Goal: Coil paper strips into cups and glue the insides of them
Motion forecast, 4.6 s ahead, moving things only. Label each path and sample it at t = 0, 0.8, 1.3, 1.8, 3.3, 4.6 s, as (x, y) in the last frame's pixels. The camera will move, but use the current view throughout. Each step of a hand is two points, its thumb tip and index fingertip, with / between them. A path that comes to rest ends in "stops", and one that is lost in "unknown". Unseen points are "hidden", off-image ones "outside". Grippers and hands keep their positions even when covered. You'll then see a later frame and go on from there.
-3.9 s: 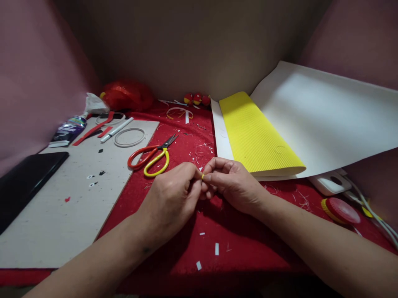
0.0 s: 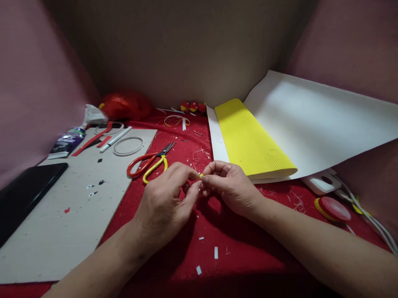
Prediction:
small yellow paper piece: (201, 176) (200, 175) (201, 174) (202, 173) (200, 181) (201, 185)
left hand: (196, 182)/(199, 183) (201, 180)/(201, 188) (204, 178)/(198, 188) (204, 177)/(201, 186) (202, 183)/(203, 184) (195, 189)/(200, 189)
right hand: (201, 180)/(206, 176) (204, 179)/(202, 179) (207, 178)/(204, 181) (211, 180)/(204, 185) (203, 183)/(203, 182) (202, 189)/(203, 185)

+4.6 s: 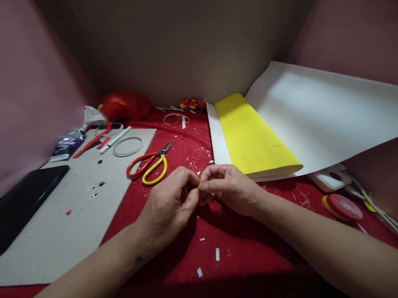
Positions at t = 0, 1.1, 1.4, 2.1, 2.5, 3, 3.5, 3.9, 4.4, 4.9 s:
left hand: (194, 189)/(199, 189) (194, 191)/(200, 191) (196, 192)/(202, 194) (195, 188)/(199, 188) (194, 188)/(197, 187) (195, 189)/(195, 191) (197, 188)/(197, 200) (201, 188)/(198, 198) (198, 189)/(196, 190) (197, 190)/(196, 192)

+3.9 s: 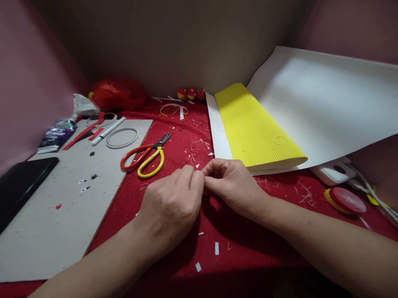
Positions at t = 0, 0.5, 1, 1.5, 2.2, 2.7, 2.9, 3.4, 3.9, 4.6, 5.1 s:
left hand: (199, 181)/(196, 192) (196, 182)/(194, 183) (195, 183)/(195, 185) (196, 184)/(195, 187) (192, 179)/(197, 180) (191, 180)/(196, 179) (191, 180)/(193, 179) (194, 181)/(197, 182) (194, 181)/(200, 181) (192, 183)/(198, 185) (193, 184)/(200, 186)
right hand: (204, 181)/(200, 182) (203, 180)/(200, 180) (203, 180)/(200, 180) (203, 180)/(199, 180) (199, 181)/(200, 179) (200, 175)/(203, 177) (202, 176)/(204, 179) (198, 175)/(202, 181) (199, 179)/(203, 183) (202, 182)/(205, 186) (204, 181)/(202, 185)

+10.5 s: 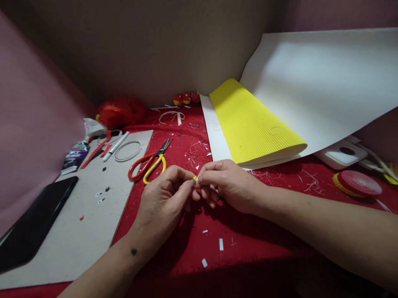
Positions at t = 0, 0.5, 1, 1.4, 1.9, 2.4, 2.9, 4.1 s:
small yellow paper piece: (195, 178) (192, 175) (188, 172) (191, 174) (192, 174) (193, 175) (193, 176) hidden
left hand: (197, 180)/(198, 184) (193, 175)/(192, 178) (188, 171)/(186, 174) (191, 173)/(189, 177) (192, 174)/(190, 178) (194, 176)/(193, 179) (194, 176)/(193, 179) (72, 226)/(75, 234)
right hand: (200, 184)/(201, 189) (198, 181)/(199, 185) (197, 184)/(196, 186) (198, 176)/(194, 178) (194, 179)/(195, 172) (192, 178)/(199, 172) (195, 180)/(198, 174) (198, 184)/(196, 186)

